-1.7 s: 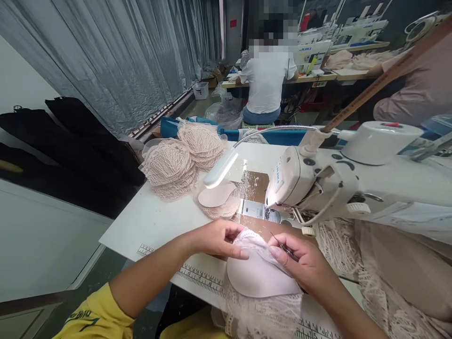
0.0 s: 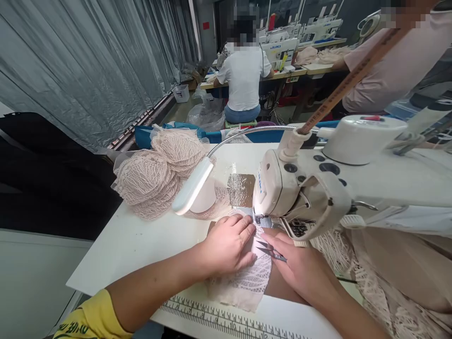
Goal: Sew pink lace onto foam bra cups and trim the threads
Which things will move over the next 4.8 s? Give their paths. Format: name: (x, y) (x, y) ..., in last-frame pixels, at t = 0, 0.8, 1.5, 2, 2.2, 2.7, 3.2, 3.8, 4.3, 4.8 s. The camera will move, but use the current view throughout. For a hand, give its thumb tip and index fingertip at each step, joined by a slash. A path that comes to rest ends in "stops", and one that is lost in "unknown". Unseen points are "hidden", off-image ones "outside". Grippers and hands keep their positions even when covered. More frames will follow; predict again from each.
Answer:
foam bra cup with pink lace: (244, 270) (234, 249) (233, 246) (234, 240) (233, 239) (234, 288) (234, 295) (239, 299) (240, 304) (240, 309)
black thread snips: (273, 252) (268, 254) (266, 254) (265, 250) (266, 248) (269, 255) (267, 260) (266, 258) (263, 262) (262, 262)
left hand: (257, 256)/(257, 227) (246, 238)/(257, 226) (245, 235)/(258, 230) (243, 227)/(254, 223) (241, 226)/(252, 216) (243, 262)/(249, 239) (250, 262)/(254, 243) (251, 263)/(253, 259) (253, 268)/(243, 266) (254, 272)/(237, 268)
right hand: (275, 249)/(259, 237) (276, 249)/(259, 240) (275, 249)/(259, 244) (277, 248)/(257, 233) (271, 247)/(257, 232) (257, 252)/(251, 232) (256, 259)/(246, 238) (260, 254)/(249, 242) (252, 261)/(247, 257) (251, 262)/(247, 261)

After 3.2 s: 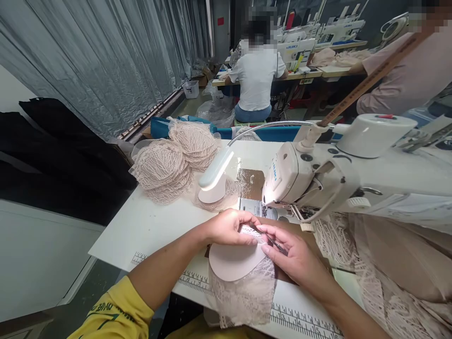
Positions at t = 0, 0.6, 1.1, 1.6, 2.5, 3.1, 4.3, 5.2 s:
foam bra cup with pink lace: (242, 271) (246, 275) (247, 278) (247, 282) (248, 283) (251, 283) (255, 277) (257, 272)
black thread snips: (274, 244) (272, 243) (271, 244) (269, 245) (267, 241) (271, 243) (276, 239) (275, 233)
left hand: (258, 245)/(262, 230) (260, 244)/(260, 243) (261, 248)/(250, 248) (261, 253)/(245, 250) (257, 247)/(250, 248) (260, 248)/(249, 249) (257, 238)/(255, 242) (260, 240)/(259, 237)
right hand: (263, 242)/(254, 225) (267, 238)/(257, 229) (261, 243)/(255, 241) (259, 244)/(255, 244) (261, 241)/(255, 237) (261, 239)/(257, 241) (261, 238)/(265, 250) (268, 234)/(258, 237)

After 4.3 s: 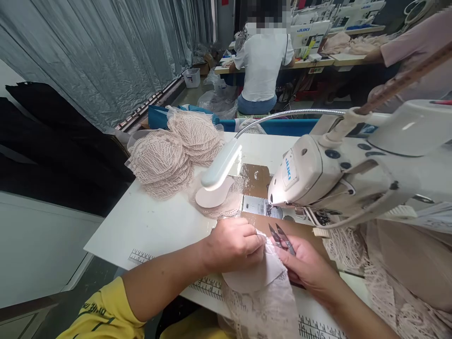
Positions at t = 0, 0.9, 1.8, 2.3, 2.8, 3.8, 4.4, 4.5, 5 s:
foam bra cup with pink lace: (260, 282) (261, 277) (257, 283) (262, 268) (270, 286) (295, 323) (294, 310) stops
foam bra cup with pink lace: (216, 196) (216, 196) (216, 196) (211, 189) (219, 217) (231, 263) (232, 274) (232, 275) (234, 278)
black thread snips: (284, 242) (283, 235) (284, 245) (291, 239) (267, 265) (273, 239) (268, 236) (268, 238) (270, 244)
left hand: (263, 240)/(260, 244) (266, 243)/(266, 239) (259, 246)/(250, 238) (229, 196)/(230, 188) (230, 203)/(225, 197) (255, 250)/(260, 223) (260, 246)/(255, 245) (260, 248)/(253, 248) (259, 251)/(257, 247)
right hand: (268, 241)/(271, 253) (275, 236)/(263, 238) (269, 245)/(271, 252) (283, 236)/(279, 236) (275, 269)/(263, 272) (259, 238)/(258, 245) (268, 237)/(258, 230) (264, 240)/(254, 234) (261, 240)/(256, 230)

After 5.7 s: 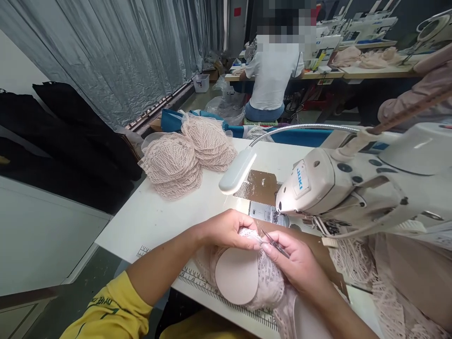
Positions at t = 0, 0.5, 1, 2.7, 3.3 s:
foam bra cup with pink lace: (300, 318) (300, 318) (300, 318) (207, 283) (180, 129)
foam bra cup with pink lace: (242, 274) (241, 268) (243, 273) (168, 266) (142, 154)
black thread snips: (277, 246) (279, 246) (269, 242) (252, 237) hidden
left hand: (263, 252)/(257, 243) (264, 243)/(262, 242) (270, 253)/(257, 252) (189, 236)/(187, 233) (181, 169)/(178, 148)
right hand: (263, 243)/(260, 246) (277, 239)/(268, 234) (268, 242)/(262, 242) (234, 235)/(227, 222) (210, 161)/(202, 149)

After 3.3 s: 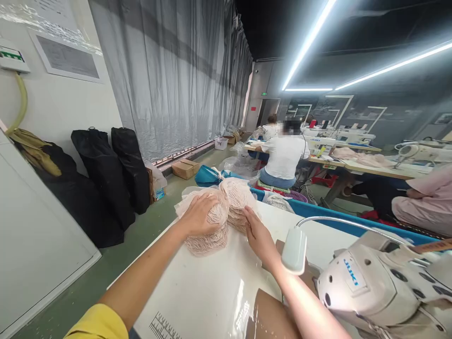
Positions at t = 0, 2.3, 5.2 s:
pink lace cup piece with mesh: hidden outside (183, 284)
left hand: (219, 223)/(219, 203) outside unknown

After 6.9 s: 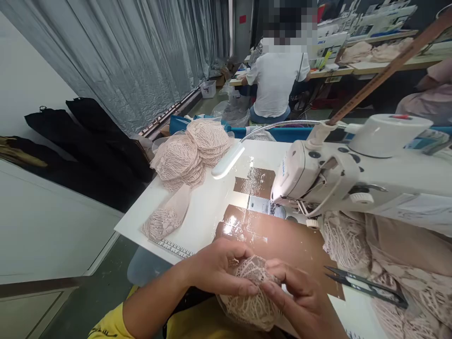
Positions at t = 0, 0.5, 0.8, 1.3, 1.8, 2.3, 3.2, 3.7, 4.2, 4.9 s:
foam bra cup with pink lace: (251, 293) (252, 289) (251, 292) (250, 293) (252, 297) (257, 294) (247, 217) (247, 228) (247, 223) (248, 221)
left hand: (261, 295)/(259, 275) (260, 274)/(240, 265) (259, 269)/(247, 270) (264, 283)/(253, 273) (266, 291)/(255, 278) (270, 272)/(263, 272) (266, 246)/(261, 247) (269, 230)/(275, 226) (269, 220)/(273, 216) (270, 217)/(269, 216)
right hand: (263, 279)/(262, 295) (265, 260)/(268, 279) (265, 261)/(267, 281) (267, 263)/(269, 282) (268, 265)/(275, 286) (271, 262)/(275, 278) (281, 232)/(271, 234) (296, 243)/(270, 230) (293, 231)/(271, 222) (293, 228)/(275, 219)

